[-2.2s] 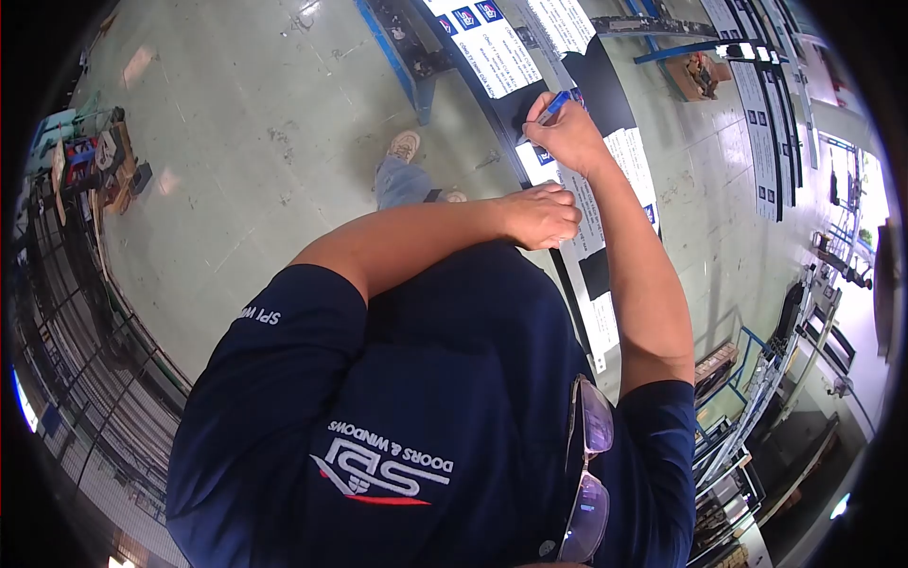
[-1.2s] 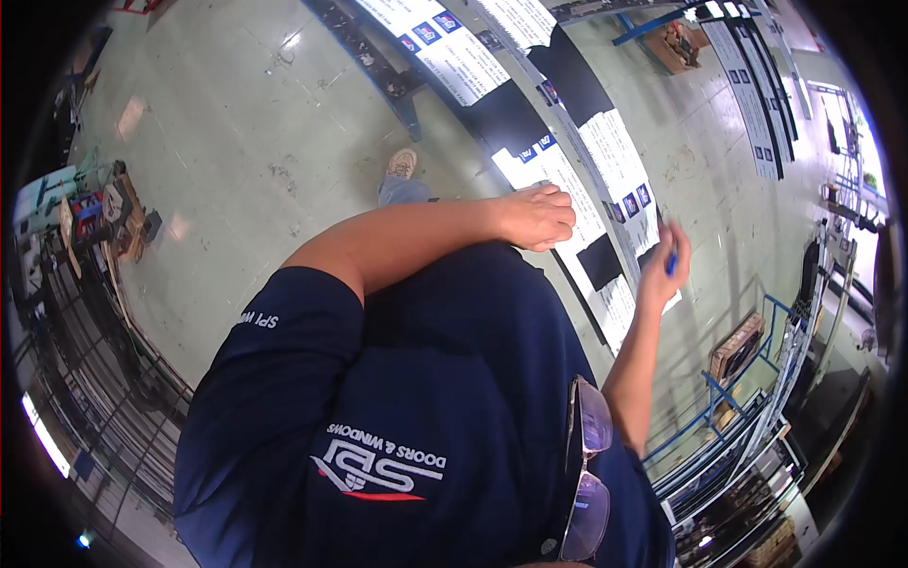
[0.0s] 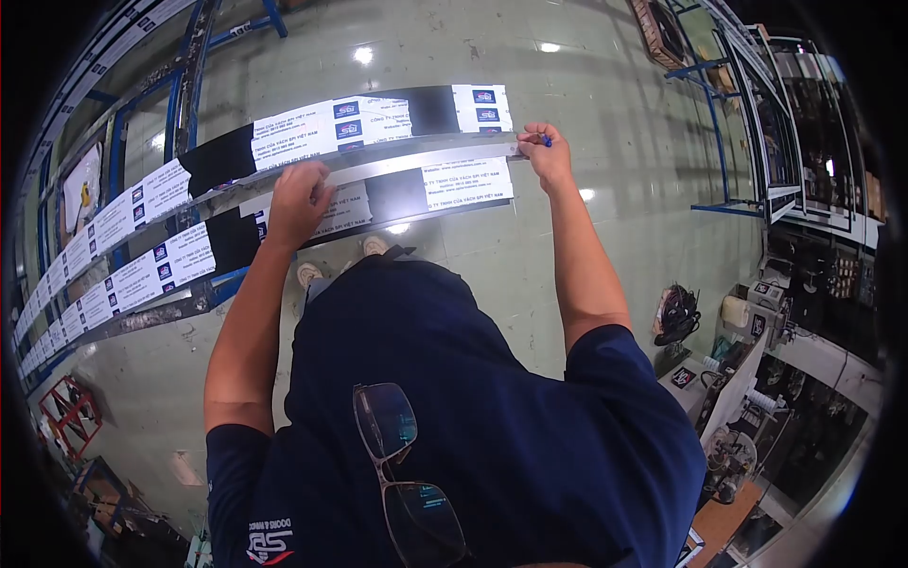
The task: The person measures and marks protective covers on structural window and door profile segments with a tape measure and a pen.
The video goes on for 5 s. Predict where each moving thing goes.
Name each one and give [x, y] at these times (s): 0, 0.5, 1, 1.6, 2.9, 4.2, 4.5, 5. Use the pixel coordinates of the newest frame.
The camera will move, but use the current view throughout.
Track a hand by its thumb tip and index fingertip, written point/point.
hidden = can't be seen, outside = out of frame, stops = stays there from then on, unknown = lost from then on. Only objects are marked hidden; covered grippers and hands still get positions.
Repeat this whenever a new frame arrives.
blue pen: [539, 139] [538, 142] [484, 96] [203, 188] [208, 142] [399, 99] [323, 120] [303, 104]
steel ruler: [380, 169] [379, 169] [350, 180] [333, 180] [335, 184] [300, 229] [256, 275] [215, 279]
left hand: [329, 191]/[324, 178] [327, 190]/[317, 188] [324, 190]/[320, 182] [318, 191]/[313, 190] [325, 193]/[317, 189] [236, 266]/[222, 267] [210, 293]/[197, 289] [182, 293]/[170, 277]
right hand: [521, 143]/[525, 128] [519, 146]/[523, 130] [450, 85]/[446, 74] [210, 211]/[217, 204] [205, 160]/[206, 159] [389, 120]/[381, 77] [329, 160]/[305, 102] [295, 135]/[290, 100]

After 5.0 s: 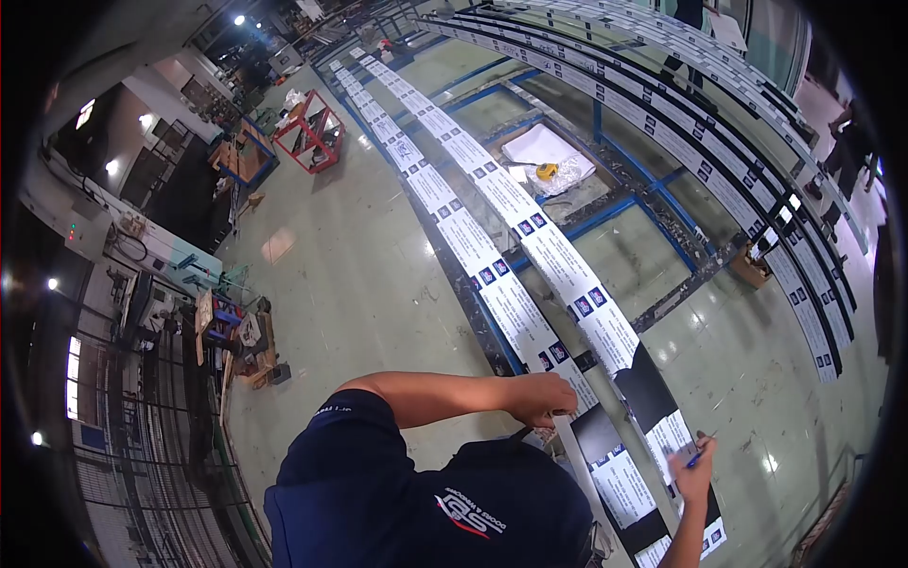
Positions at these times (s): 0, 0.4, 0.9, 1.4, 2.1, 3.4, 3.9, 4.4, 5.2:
blue pen: [698, 454] [698, 453] [697, 451] [697, 449] [687, 462] [686, 462] [696, 484] [706, 481] [711, 472]
long black profile with white protective film: [546, 248] [550, 254] [572, 254] [548, 244] [552, 254] [543, 248] [540, 248] [544, 243] [559, 247]
left hand: [551, 423]/[565, 413] [555, 434]/[566, 423] [554, 443]/[565, 434] [557, 439]/[562, 428] [558, 435]/[558, 423] [557, 447]/[555, 436] [555, 444]/[552, 433] [555, 436]/[551, 425] [558, 435]/[555, 423]
right hand: [675, 456]/[699, 442] [674, 445]/[690, 434] [689, 438]/[706, 427] [673, 457]/[703, 441] [668, 471]/[697, 452] [668, 467]/[698, 452] [678, 490]/[705, 474] [688, 490]/[712, 473] [694, 483]/[718, 464]

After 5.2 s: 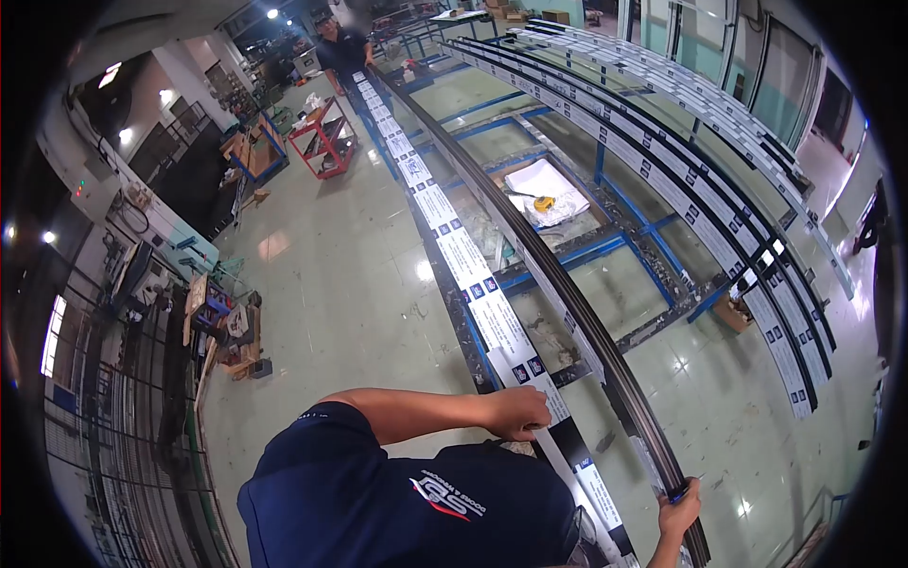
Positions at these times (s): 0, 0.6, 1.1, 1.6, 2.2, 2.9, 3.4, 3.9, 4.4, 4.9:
blue pen: [678, 491] [670, 495] [666, 501] [667, 501] [659, 504] [657, 499] [657, 538] outside outside outside
steel ruler: [558, 461] [572, 495] [573, 483] [564, 473] [560, 471] [562, 473] [585, 471] [604, 518] [635, 550] [675, 524]
long black profile with white protective film: [546, 270] [576, 299] [565, 303] [542, 273] [547, 278] [581, 325] [602, 342] [572, 331] stops
left hand: [530, 437]/[528, 425] [533, 442]/[529, 428] [542, 450]/[544, 439] [536, 449]/[534, 438] [533, 450]/[531, 439] [526, 442]/[525, 432] [547, 435]/[546, 425] [586, 497]/[594, 490] [611, 531]/[617, 524] [662, 507]/[665, 499]
right hand: [661, 501]/[686, 483] [660, 497]/[679, 487] [656, 502]/[675, 492] [656, 502]/[680, 488] [654, 505]/[669, 495] [651, 502]/[674, 477] [674, 489]/[701, 472] [655, 567]/outside outside [702, 567]/[706, 567]

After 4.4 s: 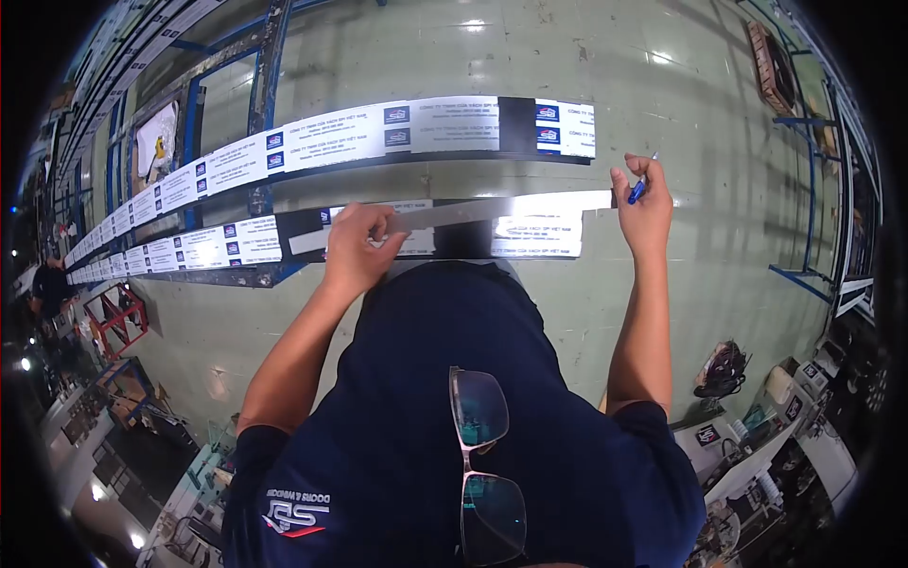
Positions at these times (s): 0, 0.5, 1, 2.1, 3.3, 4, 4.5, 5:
blue pen: [640, 186] [642, 132] [614, 124] [304, 101] [499, 108] [520, 160] [473, 245] [499, 241]
steel ruler: [457, 213] [494, 131] [460, 129] [404, 133] [426, 127] [448, 154] [427, 239] [430, 235]
left hand: [399, 235]/[385, 227] [443, 141]/[423, 136] [418, 141]/[394, 137] [401, 139]/[399, 126] [403, 137]/[410, 125] [405, 166]/[405, 156] [385, 246]/[375, 237] [401, 242]/[401, 235]
right hand: [614, 171]/[630, 169] [622, 126]/[631, 121] [593, 122]/[604, 114] [298, 118]/[303, 117] [473, 90]/[471, 81] [512, 153]/[498, 139] [463, 238]/[460, 223] [485, 228]/[486, 214]

